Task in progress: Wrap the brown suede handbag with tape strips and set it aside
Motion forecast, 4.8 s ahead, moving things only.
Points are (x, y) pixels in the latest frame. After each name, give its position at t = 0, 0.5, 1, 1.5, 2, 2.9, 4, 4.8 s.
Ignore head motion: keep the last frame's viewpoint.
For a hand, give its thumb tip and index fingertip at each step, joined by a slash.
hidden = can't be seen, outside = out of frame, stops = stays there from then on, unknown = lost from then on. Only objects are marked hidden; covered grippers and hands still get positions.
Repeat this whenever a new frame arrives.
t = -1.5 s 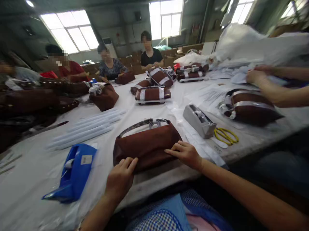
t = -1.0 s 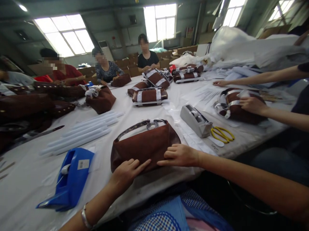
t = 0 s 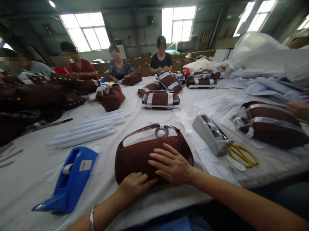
left hand: (148, 180)/(159, 177) (155, 189)/(158, 181) (145, 167)/(145, 154) (152, 168)/(152, 154) (159, 170)/(153, 153) (133, 162)/(118, 148) (150, 160)/(150, 147) unknown
right hand: (158, 175)/(151, 164) (156, 173)/(146, 162) (157, 170)/(149, 159) (157, 166)/(150, 159) (161, 157)/(161, 139) (159, 165)/(151, 154) (155, 166)/(159, 139) (176, 141)/(174, 135)

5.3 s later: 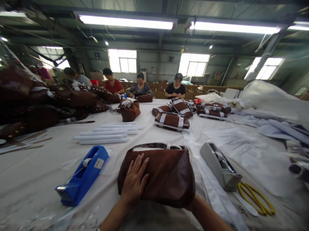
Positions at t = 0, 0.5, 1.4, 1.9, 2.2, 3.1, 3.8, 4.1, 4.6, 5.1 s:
left hand: (145, 174)/(147, 159) (164, 180)/(171, 176) (127, 195)/(142, 183) (147, 170)/(148, 156) (145, 174)/(145, 159) (146, 173)/(144, 158) (151, 169)/(148, 153) (148, 167)/(149, 156) (154, 168)/(158, 155) (152, 192)/(160, 178)

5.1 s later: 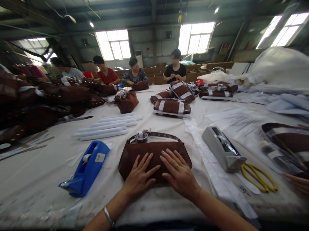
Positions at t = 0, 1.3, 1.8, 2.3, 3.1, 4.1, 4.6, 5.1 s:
white padding roll: (104, 135) (104, 135) (98, 136) (104, 130) (174, 189) (156, 187) (164, 185) (164, 185)
right hand: (165, 172)/(160, 156) (151, 182)/(151, 187) (119, 136)/(120, 130) (131, 129)/(130, 128) (197, 184)/(192, 177) (178, 182)/(168, 175) (185, 191)/(180, 186) (171, 179)/(170, 169)

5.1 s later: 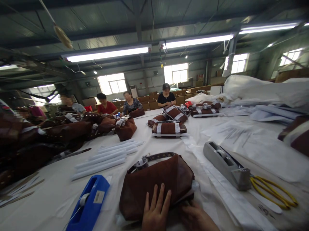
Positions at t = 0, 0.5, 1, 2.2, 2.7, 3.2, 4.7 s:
brown suede handbag: (157, 185) (148, 178) (147, 176) (150, 176) (158, 190) stops
white padding roll: (174, 205) (174, 182) (170, 176) (166, 179) hidden hidden hidden
translucent white wrapping strip: hidden (211, 185) (203, 177) (179, 207) (181, 219) (158, 162) (160, 158)
left hand: (168, 206)/(170, 191) (148, 198)/(155, 182) (147, 195)/(151, 176) (149, 194)/(158, 177) (166, 211)/(173, 198) (170, 214)/(173, 199) (166, 210)/(173, 198)
right hand: (183, 208)/(180, 197) (177, 207)/(171, 189) (203, 199)/(196, 200) (173, 204)/(168, 202) (170, 159)/(164, 162) (165, 160)/(162, 162) (159, 159)/(159, 159)

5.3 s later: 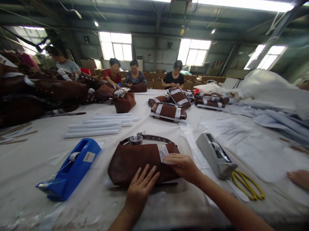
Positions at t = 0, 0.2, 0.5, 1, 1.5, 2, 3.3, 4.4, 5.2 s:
translucent white wrapping strip: (163, 153) (165, 158) (166, 158) (166, 161) stops
piece of clear tape: hidden hidden hidden hidden hidden hidden hidden (231, 160) (235, 178)
left hand: (150, 180)/(159, 173) (150, 179)/(159, 172) (150, 182)/(162, 172) (159, 185)/(169, 177) (159, 186)/(169, 177) (158, 184)/(169, 177) (162, 185)/(166, 175) (162, 175)/(167, 164) (163, 176)/(167, 164)
right hand: (169, 163)/(162, 162) (170, 178)/(162, 174) (169, 182)/(162, 177) (179, 206)/(167, 197) (162, 205)/(154, 202) (176, 217)/(167, 211) (165, 166)/(165, 166) (230, 156)/(231, 159) (238, 177)/(235, 177)

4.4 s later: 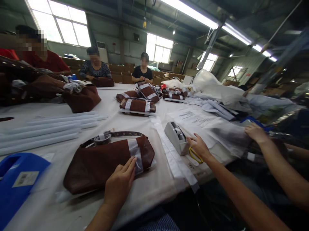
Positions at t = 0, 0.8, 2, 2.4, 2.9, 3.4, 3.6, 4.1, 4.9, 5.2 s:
brown suede handbag: (109, 163) (109, 163) (109, 163) (109, 163) (109, 163) (109, 163) (120, 162) (115, 158) (110, 151) (108, 152)
translucent white wrapping strip: (135, 155) (135, 155) (135, 160) (135, 160) (134, 160) (134, 158) (134, 155) (132, 153) (129, 140) (130, 140)
piece of clear tape: (186, 139) (189, 152) (133, 156) (133, 157) (133, 158) hidden hidden hidden hidden hidden
left hand: (133, 168)/(136, 157) (133, 169)/(136, 157) (130, 169)/(126, 152) (130, 169)/(127, 153) (131, 169)/(127, 153) (77, 199)/(98, 180) (76, 197)/(96, 180) (78, 196)/(96, 176) (84, 185)/(92, 169) (87, 183)/(93, 169)
right hand: (186, 137)/(187, 139) (191, 150)/(190, 151) (133, 156)/(134, 153) (132, 153)/(134, 146) (132, 148)/(128, 139) (133, 157)/(127, 149) (130, 175)/(128, 176) (121, 182)/(126, 179) (132, 177)/(128, 168) (179, 161)/(176, 154)

